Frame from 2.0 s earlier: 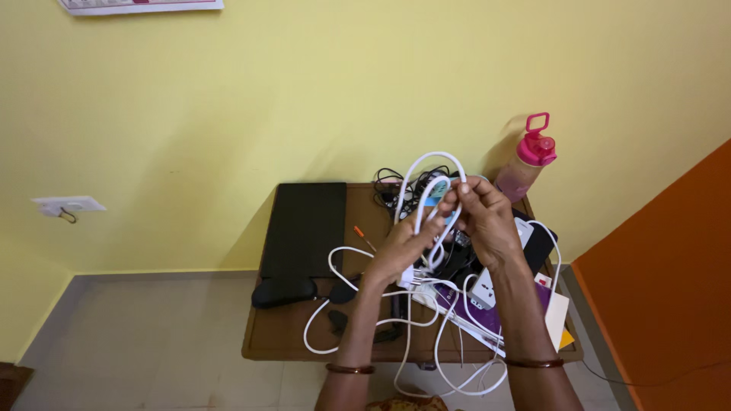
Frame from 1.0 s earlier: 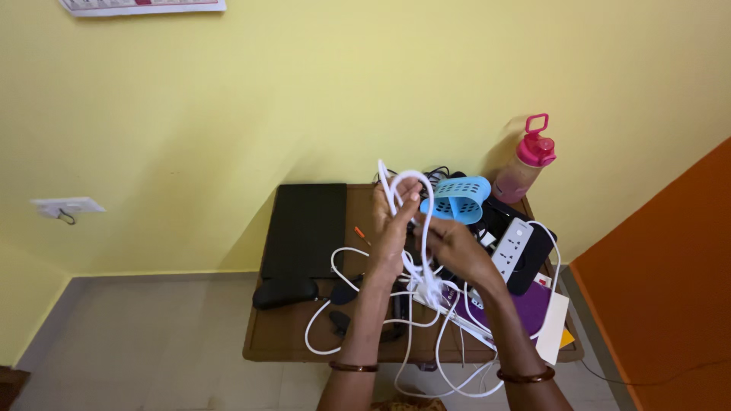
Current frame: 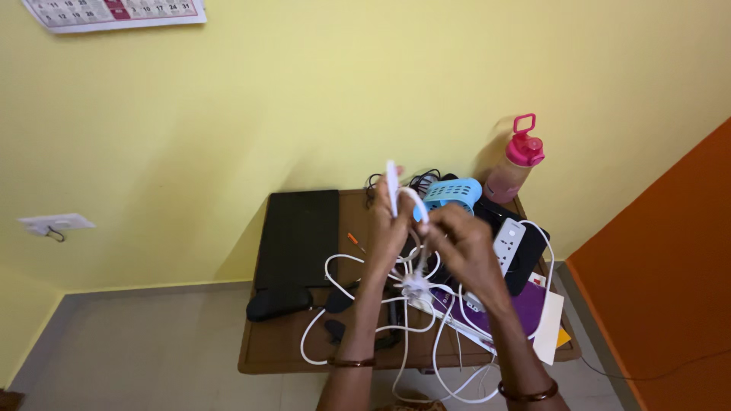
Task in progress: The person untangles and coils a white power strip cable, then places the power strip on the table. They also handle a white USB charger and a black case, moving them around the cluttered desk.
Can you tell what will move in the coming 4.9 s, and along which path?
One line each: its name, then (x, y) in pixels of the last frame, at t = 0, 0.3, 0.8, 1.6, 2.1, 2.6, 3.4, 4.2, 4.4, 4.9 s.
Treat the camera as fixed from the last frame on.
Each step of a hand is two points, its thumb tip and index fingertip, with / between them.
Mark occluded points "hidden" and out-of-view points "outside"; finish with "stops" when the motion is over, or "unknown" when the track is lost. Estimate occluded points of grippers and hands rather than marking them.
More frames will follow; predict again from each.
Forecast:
white power strip cable with plug: (407, 223) (426, 222) (389, 210) (378, 219) (407, 245) (410, 250) (386, 204) (282, 214) (290, 215) (258, 208)
left hand: (411, 188)/(401, 166) (456, 221)/(436, 179) (402, 183)/(396, 178) (390, 187)/(398, 185) (419, 237)/(421, 227) (421, 251)/(429, 229) (401, 174)/(411, 161) (270, 182)/(275, 165) (276, 179)/(280, 162) (238, 171)/(241, 151)
right hand: (423, 228)/(421, 223) (447, 192)/(445, 193) (413, 255)/(413, 204) (438, 251)/(436, 264) (431, 244)/(422, 237) (434, 227)/(431, 213) (394, 303)/(389, 303) (512, 166)/(489, 173) (490, 147)/(468, 154) (548, 78)/(526, 76)

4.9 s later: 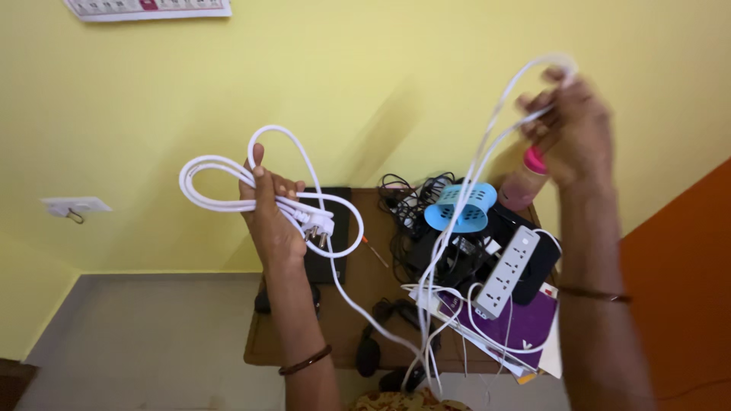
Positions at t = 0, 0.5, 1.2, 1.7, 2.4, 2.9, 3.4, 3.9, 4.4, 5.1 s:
white power strip cable with plug: (274, 203) (277, 208) (337, 223) (342, 222) (307, 232) (304, 236) (310, 255) (317, 274) (350, 278) (351, 267)
black headphones: (397, 340) (397, 340) (397, 340) (397, 340) (369, 322) (365, 321) (378, 334) (375, 334) (358, 343) (382, 197)
left hand: (257, 167)/(260, 147) (265, 172)/(267, 152) (343, 189)/(352, 175) (350, 191)/(361, 178) (320, 211)/(341, 197) (315, 215)/(336, 201) (326, 235)/(354, 224) (333, 265)/(367, 261) (377, 275)/(401, 272) (369, 254)/(388, 238)
right hand: (573, 82)/(550, 79) (691, 20)/(673, 16) (511, 220)/(519, 204) (506, 248)/(508, 242) (371, 314)/(371, 307) (379, 312)/(380, 304) (399, 319)/(391, 302) (408, 333)/(396, 317) (381, 349)/(369, 336) (412, 243)/(418, 239)

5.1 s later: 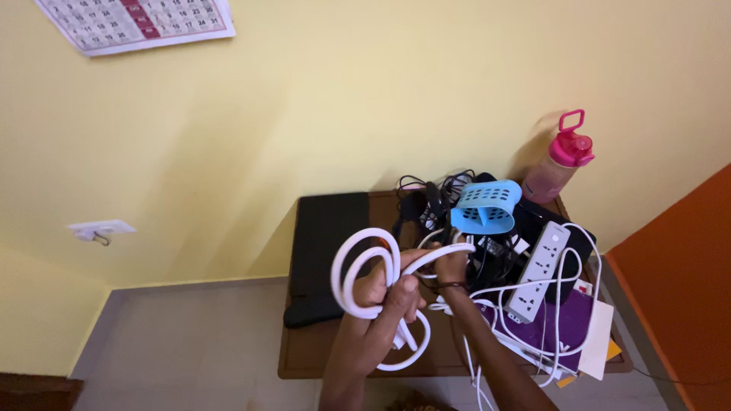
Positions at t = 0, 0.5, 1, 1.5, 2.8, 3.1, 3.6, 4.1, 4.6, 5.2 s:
white power strip cable with plug: (391, 291) (383, 278) (346, 262) (380, 204) (413, 188) (412, 185) (435, 186) (446, 179) (433, 181) (423, 184)
black headphones: (420, 213) (400, 299) stops
left hand: (410, 278)/(427, 256) (398, 261)/(411, 241) (354, 234)/(376, 217) (386, 179)/(395, 162) (436, 159)/(431, 160) (435, 161)/(428, 154) (450, 165)/(440, 163) (448, 170)/(451, 173) (411, 144)/(415, 137) (400, 144)/(412, 141)
right hand: (436, 244)/(442, 239) (416, 249)/(424, 250) (434, 218)/(430, 215) (456, 175)/(440, 191) (435, 160)/(432, 150) (417, 212)/(420, 168) (439, 190)/(433, 197) (448, 187)/(441, 185) (441, 205)/(436, 193) (425, 237)/(427, 199)

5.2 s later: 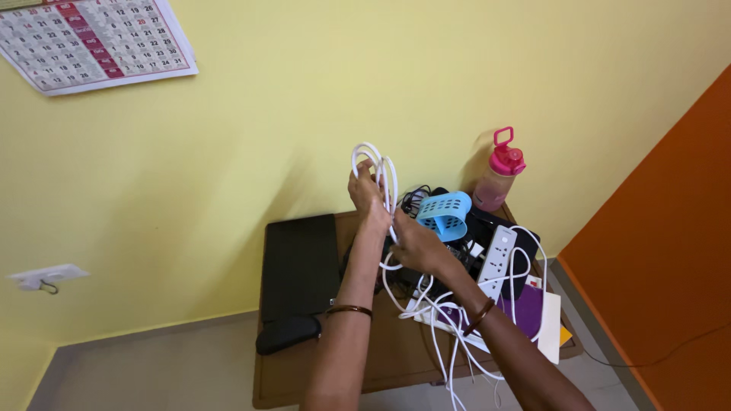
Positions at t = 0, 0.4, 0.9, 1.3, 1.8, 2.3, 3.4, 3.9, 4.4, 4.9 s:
white power strip cable with plug: (385, 200) (403, 206) (398, 209) (411, 202) (398, 203) (371, 193) (347, 194) (384, 219) (409, 243) (386, 231)
left hand: (361, 166)/(372, 162) (385, 158)/(398, 157) (373, 159)/(379, 144) (387, 173)/(380, 153) (407, 174)/(407, 187) (360, 153)/(367, 171) (349, 164)/(350, 161) (399, 200)/(403, 196) (421, 222)/(429, 230) (389, 205)/(392, 205)
right hand: (391, 248)/(390, 212) (390, 235)/(387, 215) (387, 241)/(390, 234) (394, 224)/(394, 225) (390, 233)/(392, 217) (391, 262)/(389, 240) (415, 279)/(417, 280) (434, 247)/(429, 245) (441, 219)/(437, 213) (442, 242)/(430, 232)

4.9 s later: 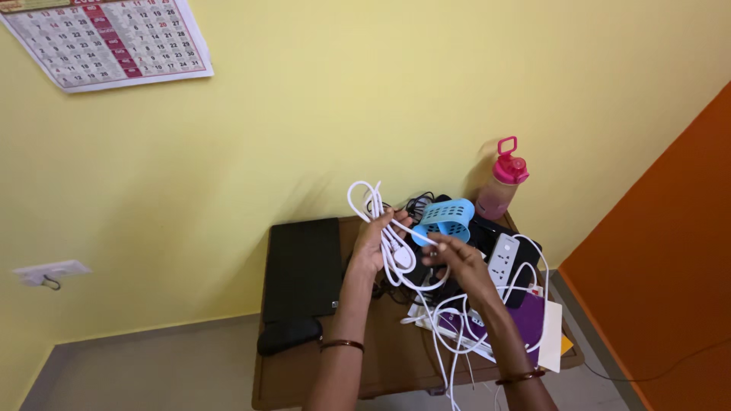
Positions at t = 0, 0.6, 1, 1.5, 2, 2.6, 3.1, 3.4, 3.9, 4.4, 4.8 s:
white power strip cable with plug: (387, 236) (381, 233) (382, 224) (384, 213) (393, 212) (371, 200) (386, 221) (415, 245) (416, 245) (414, 246) (424, 238)
left hand: (391, 211)/(394, 211) (392, 204)/(396, 206) (401, 208)/(410, 211) (398, 194)/(401, 193) (407, 192)/(413, 192) (382, 178)/(375, 178) (393, 196)/(392, 197) (430, 226)/(431, 227) (433, 243)/(430, 237) (435, 244)/(430, 243) (442, 241)/(440, 235)
right hand: (442, 248)/(432, 239) (426, 234)/(425, 223) (428, 227)/(447, 214) (418, 226)/(415, 225) (406, 232)/(406, 227) (421, 284)/(420, 274) (425, 261)/(418, 264) (436, 230)/(439, 223) (437, 235)/(439, 224) (469, 209)/(476, 193) (444, 226)/(441, 216)

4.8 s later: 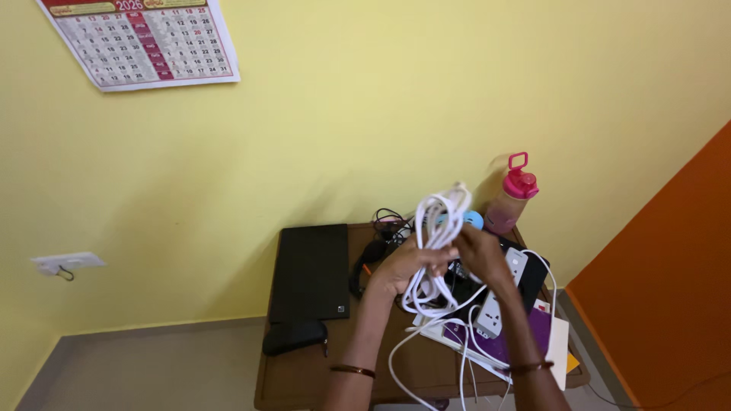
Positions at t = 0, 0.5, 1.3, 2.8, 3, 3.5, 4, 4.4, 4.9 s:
white power strip cable with plug: (434, 251) (412, 244) (412, 242) (416, 247) (417, 253) (415, 248) (394, 226) (409, 228) (401, 235)
left hand: (453, 255)/(451, 248) (423, 223)/(422, 229) (415, 217)/(414, 213) (424, 215)/(427, 217) (426, 223)/(430, 225) (425, 222)/(437, 216) (412, 215)/(428, 191) (432, 221)/(427, 221) (414, 223)/(415, 214)
right hand: (455, 240)/(452, 230) (441, 249)/(439, 232) (445, 247)/(448, 238) (488, 196)/(443, 203) (458, 218)/(439, 212) (445, 242)/(450, 211) (431, 269)/(424, 263) (436, 244)/(429, 224) (430, 253)/(420, 234)

